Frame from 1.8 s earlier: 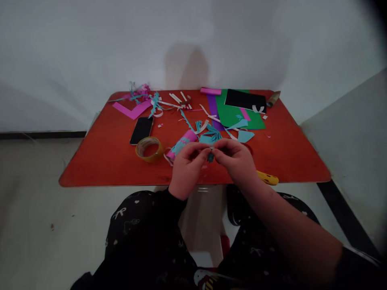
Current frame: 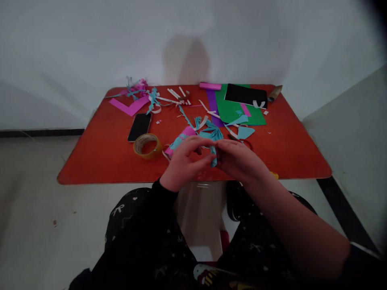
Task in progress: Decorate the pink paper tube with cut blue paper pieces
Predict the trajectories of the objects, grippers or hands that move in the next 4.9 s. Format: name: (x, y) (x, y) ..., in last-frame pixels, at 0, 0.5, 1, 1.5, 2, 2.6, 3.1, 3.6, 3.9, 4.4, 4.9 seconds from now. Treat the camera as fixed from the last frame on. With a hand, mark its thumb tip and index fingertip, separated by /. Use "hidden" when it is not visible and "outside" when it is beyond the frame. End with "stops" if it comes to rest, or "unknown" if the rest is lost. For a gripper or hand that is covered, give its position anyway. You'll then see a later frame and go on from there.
small fringed blue paper piece: (213, 156) (213, 158) (213, 157) (208, 153) (208, 154) (204, 145) (205, 149) (203, 149) stops
left hand: (215, 156)/(216, 145) (214, 158)/(216, 147) (213, 150)/(209, 148) (207, 144)/(203, 148) (206, 145)/(205, 146) (193, 137)/(201, 139) (204, 144)/(202, 147) (199, 142)/(197, 145) (198, 140)/(198, 142) (203, 145)/(201, 145) (199, 148)/(200, 146)
right hand: (215, 142)/(213, 146) (212, 149)/(213, 148) (209, 148)/(213, 151) (209, 145)/(208, 146) (207, 148)/(209, 150) (202, 152)/(205, 151) (201, 153)/(202, 153) (202, 151)/(201, 153) (202, 147)/(200, 148) (203, 147)/(206, 146) (206, 144)/(207, 146)

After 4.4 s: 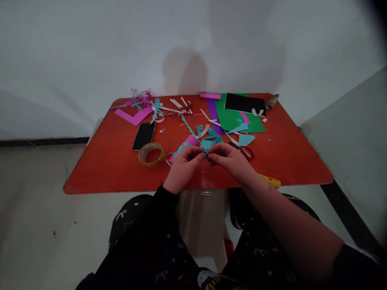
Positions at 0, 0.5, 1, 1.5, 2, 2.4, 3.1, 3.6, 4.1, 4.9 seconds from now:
pink paper tube with blue decorations: (185, 147) (185, 147) (185, 147) (185, 147) (185, 147) (185, 147) (185, 147) (186, 147) (188, 146) (196, 149)
left hand: (206, 154)/(204, 154) (202, 157)/(203, 155) (206, 160)/(207, 159) (201, 155)/(203, 153) (203, 156)/(204, 156) (202, 157)/(203, 156) (197, 152)/(199, 151) (189, 157)/(182, 145) (195, 150)/(187, 139) (198, 148)/(201, 145)
right hand: (207, 156)/(209, 154) (209, 153)/(210, 154) (210, 149)/(215, 149) (204, 155)/(207, 147) (207, 158)/(206, 151) (207, 160)/(207, 154) (210, 153)/(210, 151) (214, 150)/(213, 149) (214, 152)/(217, 153) (214, 152)/(217, 153)

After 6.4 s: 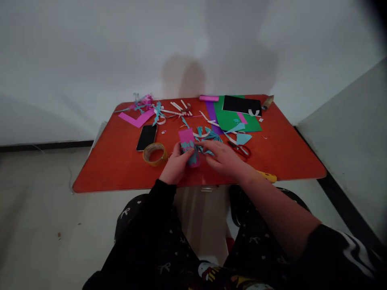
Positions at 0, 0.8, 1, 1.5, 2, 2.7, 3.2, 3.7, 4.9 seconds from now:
small fringed blue paper piece: (200, 149) (209, 150) (212, 160) stops
yellow utility knife: (266, 176) (266, 176) (266, 176) (244, 170) (249, 175) (235, 222) (226, 222) (223, 222) (224, 225)
left hand: (195, 148)/(190, 143) (193, 153)/(185, 138) (192, 156)/(188, 142) (206, 197)/(202, 185) (216, 201)/(213, 199) (217, 217)/(215, 216) (214, 216)/(217, 213) stops
right hand: (207, 155)/(196, 147) (209, 154)/(207, 148) (217, 154)/(215, 150) (244, 171)/(245, 169) (248, 174)/(250, 173) (236, 217)/(237, 219) (228, 218)/(234, 219) (227, 218)/(233, 219) (227, 221)/(233, 220)

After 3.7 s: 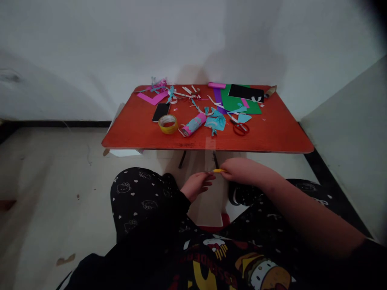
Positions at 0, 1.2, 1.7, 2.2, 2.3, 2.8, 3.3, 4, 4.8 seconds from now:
yellow utility knife: (219, 171) (219, 171) (221, 171) (228, 170) (229, 171) (222, 170) (219, 171) (224, 172) (244, 139)
left hand: (212, 173)/(215, 174) (212, 172)/(215, 174) (211, 172)/(215, 174) (211, 172)/(213, 174) (213, 173)/(213, 175) (212, 172)/(213, 174) (212, 172)/(213, 174) (212, 173)/(214, 175) (209, 176)/(217, 163)
right hand: (223, 173)/(227, 176) (222, 172)/(227, 176) (224, 173)/(229, 176) (231, 173)/(237, 177) (233, 174)/(239, 177) (224, 172)/(230, 175) (222, 172)/(227, 176) (229, 175)/(233, 178) (248, 139)/(248, 135)

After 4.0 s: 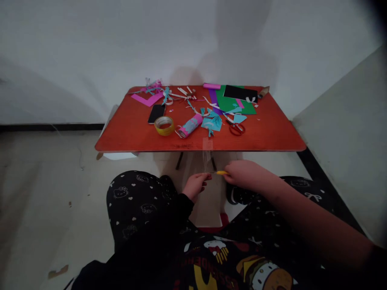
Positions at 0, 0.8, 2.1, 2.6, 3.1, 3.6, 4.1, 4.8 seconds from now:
yellow utility knife: (223, 172) (241, 139) (255, 142) stops
left hand: (210, 174)/(212, 176) (208, 177)/(215, 164) (200, 138)/(203, 128) (213, 129)/(204, 122) (213, 130)/(204, 120) (215, 130)/(204, 121) (213, 131)/(203, 121) (214, 123)/(203, 116)
right hand: (227, 175)/(232, 178) (244, 139)/(244, 135) (218, 128)/(222, 133) (225, 123)/(226, 128) (230, 117)/(231, 124) (219, 121)/(222, 128) (215, 122)/(220, 128) (213, 126)/(221, 131)

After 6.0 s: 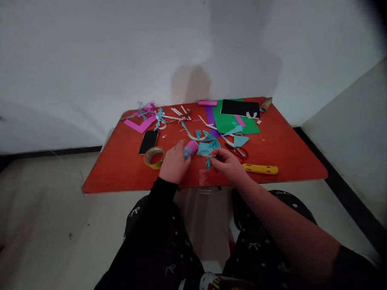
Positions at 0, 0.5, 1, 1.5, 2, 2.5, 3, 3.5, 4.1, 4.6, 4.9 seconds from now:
small fringed blue paper piece: (209, 163) (209, 162) (212, 163) (215, 161) (213, 157) (212, 157) (214, 158) (215, 158) (217, 156) (213, 155) (211, 155)
left hand: (189, 156)/(185, 142) (194, 156)/(182, 134) (200, 155)/(183, 134) (197, 152)/(185, 136) (197, 155)/(181, 135) (206, 157)/(197, 141) (206, 157)/(198, 143) (203, 159)/(199, 143) (195, 155)/(192, 140) (199, 152)/(197, 144) (198, 152)/(197, 148)

